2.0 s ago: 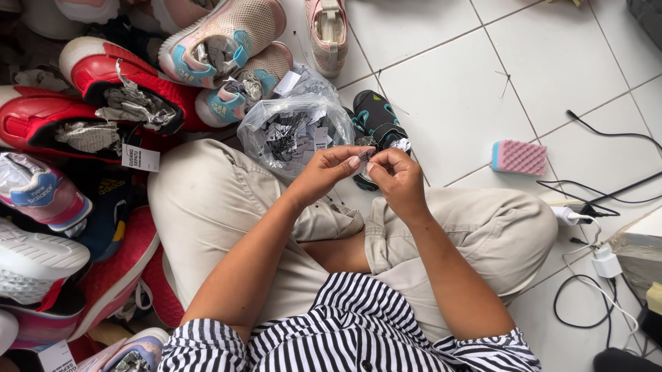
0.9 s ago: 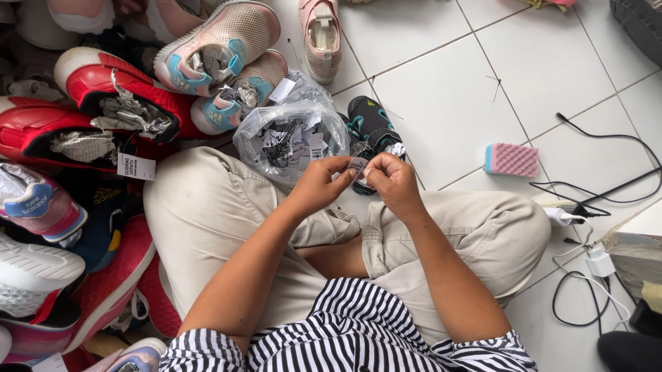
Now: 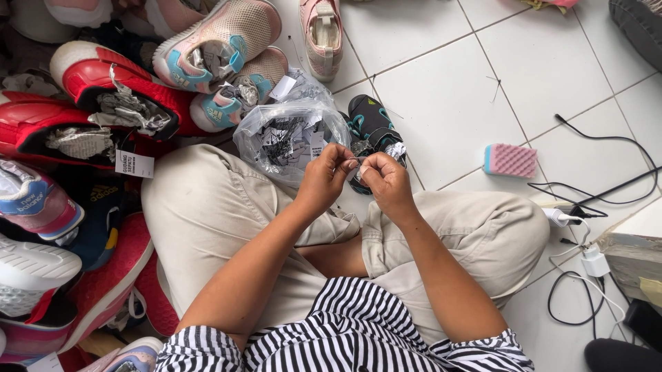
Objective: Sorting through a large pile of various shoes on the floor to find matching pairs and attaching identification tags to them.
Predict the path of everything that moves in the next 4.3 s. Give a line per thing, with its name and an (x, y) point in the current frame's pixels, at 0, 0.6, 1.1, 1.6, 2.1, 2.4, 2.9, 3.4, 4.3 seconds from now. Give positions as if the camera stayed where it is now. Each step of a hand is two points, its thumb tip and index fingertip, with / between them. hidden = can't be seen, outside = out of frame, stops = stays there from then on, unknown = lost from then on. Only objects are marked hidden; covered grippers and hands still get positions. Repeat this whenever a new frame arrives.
white paper hang tag: (357, 168) (353, 169) (352, 165) (342, 172) (355, 168) (360, 153) (371, 190) hidden hidden
left hand: (352, 161)/(351, 161) (353, 162)/(350, 163) (353, 155)/(353, 157) (341, 147)/(342, 154) (334, 145)/(337, 150) (339, 147)/(340, 150) (356, 148)/(358, 151) (375, 165)/(373, 163) (370, 167)/(372, 165)
right hand: (364, 169)/(361, 174) (361, 162)/(359, 168) (358, 161)/(361, 162) (353, 168)/(352, 164) (379, 180)/(372, 175) (393, 152)/(386, 149) (365, 163)/(361, 158) (369, 164)/(369, 164) (372, 174)/(369, 168)

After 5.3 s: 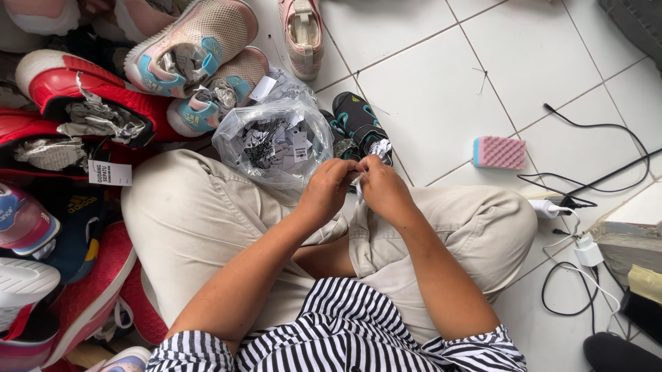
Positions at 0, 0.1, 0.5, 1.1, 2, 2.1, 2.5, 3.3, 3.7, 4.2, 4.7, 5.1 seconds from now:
white paper hang tag: (358, 186) (351, 181) hidden hidden hidden hidden hidden hidden (368, 130) stops
left hand: (356, 172)/(360, 170) (351, 168)/(354, 166) (359, 147)/(366, 146) (350, 135)/(352, 135) (349, 137)/(353, 139) (348, 136)/(354, 138) (345, 134)/(355, 130) (356, 119)/(360, 119) (361, 119)/(365, 119) stops
right hand: (364, 178)/(362, 170) (354, 177)/(354, 163) (360, 162)/(362, 158) (381, 147)/(378, 148) (380, 152)/(376, 157) (378, 149)/(375, 152) (367, 142)/(373, 139) (381, 115)/(387, 130) (378, 114)/(382, 127) (382, 108)/(377, 113) (377, 113)/(376, 109) (374, 114)/(370, 113)

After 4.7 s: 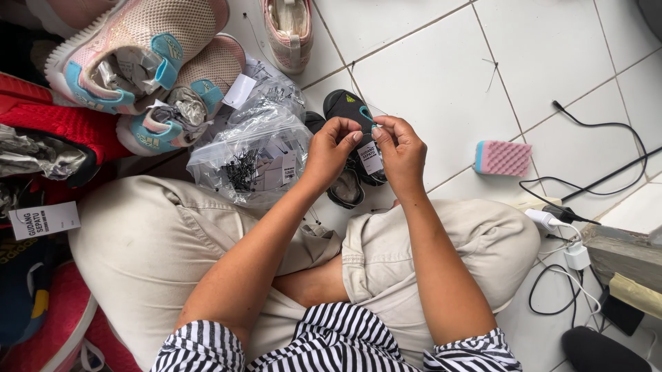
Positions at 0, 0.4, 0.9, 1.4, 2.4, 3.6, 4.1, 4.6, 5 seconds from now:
white paper hang tag: (370, 157) (369, 158) (368, 160) (366, 161) (364, 161) outside (60, 128) stops
black and teal child's sandal: (358, 124) (358, 124) (358, 124) (358, 124) (358, 140) (36, 50) (82, 70) stops
black and teal child's sandal: (345, 183) (345, 183) (345, 183) (345, 183) (328, 155) outside outside stops
clear plastic bag of tags: (249, 161) (249, 161) (249, 161) (249, 161) (249, 161) (249, 161) (249, 161) (306, 148) (288, 157)
left hand: (359, 132)/(358, 128) (359, 130)/(362, 130) (359, 134)/(356, 119) (358, 135)/(351, 125) (359, 195)/(340, 196) outside (38, 147)/(8, 111) (277, 169)/(276, 146) (282, 176)/(270, 149)
right hand: (378, 126)/(376, 120) (373, 127)/(368, 125) (371, 129)/(366, 130) (368, 133)/(362, 136) (380, 161)/(387, 144) (37, 110)/(76, 56) (281, 146)/(302, 108) (344, 137)/(345, 142) (296, 167)/(320, 142)

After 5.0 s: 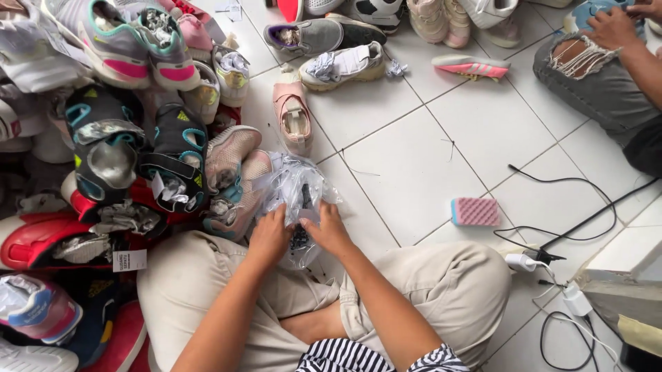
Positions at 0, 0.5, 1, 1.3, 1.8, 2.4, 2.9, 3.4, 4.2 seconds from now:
clear plastic bag of tags: (298, 215) (302, 220) (290, 201) (285, 196) (285, 196) (296, 202) stops
cream and pink sneaker: (426, 19) (426, 19) (426, 19) (426, 19) (426, 19) (426, 19) (426, 19) (394, 76) (394, 79)
left hand: (292, 226)/(283, 206) (289, 222)/(285, 201) (253, 201)/(247, 183) (248, 198)/(241, 183) (253, 197)/(243, 183) (344, 107)/(350, 85) (395, 63)/(404, 37) (420, 55)/(408, 34) (401, 89)/(390, 83)
right hand: (302, 217)/(321, 200) (313, 218)/(332, 208) (278, 213)/(306, 185) (277, 202)/(291, 176) (273, 197)/(280, 173) (370, 111)/(363, 106) (431, 27)/outside (421, 38)/(417, 40) (449, 42)/(459, 48)

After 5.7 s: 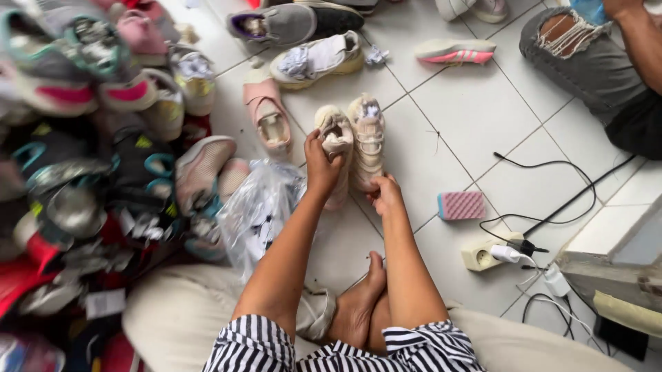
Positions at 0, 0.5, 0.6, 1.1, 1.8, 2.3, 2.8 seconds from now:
cream and pink sneaker: (334, 150) (329, 133) (327, 141) (334, 180) (290, 154) (344, 182) (346, 184)
cream and pink sneaker: (367, 143) (392, 136) (396, 143) (397, 161) (380, 174) (377, 236) (354, 235)
left hand: (341, 155)/(325, 142) (342, 199)/(315, 188) (345, 225)/(316, 218) (361, 242)/(326, 240) (354, 251)/(331, 259) (383, 200)/(387, 185) (348, 213)/(343, 188)
right hand: (370, 178)/(378, 170) (383, 215)/(387, 190) (391, 226)/(392, 193) (411, 232)/(416, 200) (335, 252)/(331, 225) (330, 232)/(322, 226) (371, 235)/(362, 233)

